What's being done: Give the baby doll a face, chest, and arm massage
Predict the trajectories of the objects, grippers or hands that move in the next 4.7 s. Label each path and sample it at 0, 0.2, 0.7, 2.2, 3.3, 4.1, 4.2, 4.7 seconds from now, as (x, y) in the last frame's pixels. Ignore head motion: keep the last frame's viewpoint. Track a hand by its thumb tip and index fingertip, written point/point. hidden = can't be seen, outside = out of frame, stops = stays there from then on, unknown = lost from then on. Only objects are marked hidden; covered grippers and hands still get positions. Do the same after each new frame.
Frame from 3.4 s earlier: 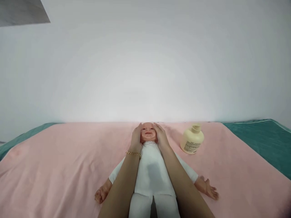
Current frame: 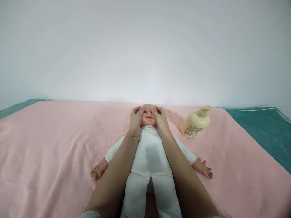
left hand: (145, 106)/(142, 106) (146, 108)/(141, 107) (141, 107)/(142, 106) (146, 108)/(142, 107) (145, 107)/(142, 107) (139, 110)/(138, 108) (142, 113)/(139, 109) (149, 120)/(141, 109)

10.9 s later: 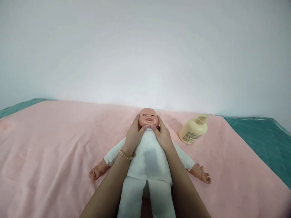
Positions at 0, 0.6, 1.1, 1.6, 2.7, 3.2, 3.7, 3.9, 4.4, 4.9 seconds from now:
left hand: (148, 124)/(139, 114) (140, 120)/(137, 113) (176, 122)/(175, 124) (205, 111)/(200, 110) (160, 148)/(154, 122) (175, 206)/(165, 143) (179, 216)/(173, 156) (147, 190)/(152, 155) (134, 187)/(135, 179) (148, 190)/(154, 179)
right hand: (151, 123)/(158, 114) (160, 120)/(157, 116) (202, 119)/(199, 108) (211, 124)/(205, 112) (168, 133)/(152, 112) unknown

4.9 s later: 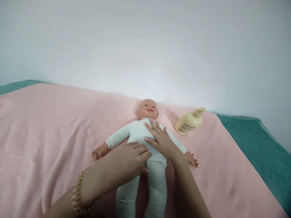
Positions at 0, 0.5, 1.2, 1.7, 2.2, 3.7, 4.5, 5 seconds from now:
left hand: (147, 167)/(152, 159) (151, 141)/(154, 130) (126, 127)/(131, 121) (147, 141)/(153, 132) (154, 159)/(155, 131) (144, 152)/(147, 131) (147, 153)/(147, 125) unknown
right hand: (144, 138)/(145, 123) (168, 136)/(166, 124) (137, 150)/(134, 133) (152, 150)/(158, 126) (157, 162)/(159, 128) (153, 148)/(159, 126) unknown

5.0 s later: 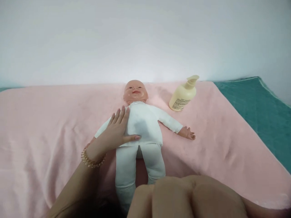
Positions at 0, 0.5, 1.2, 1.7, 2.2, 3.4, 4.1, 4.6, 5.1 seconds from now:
baby doll with white cloth body: (139, 130) (139, 129) (139, 131) (140, 132) (140, 132) (139, 137) (140, 135) (141, 131) (140, 133)

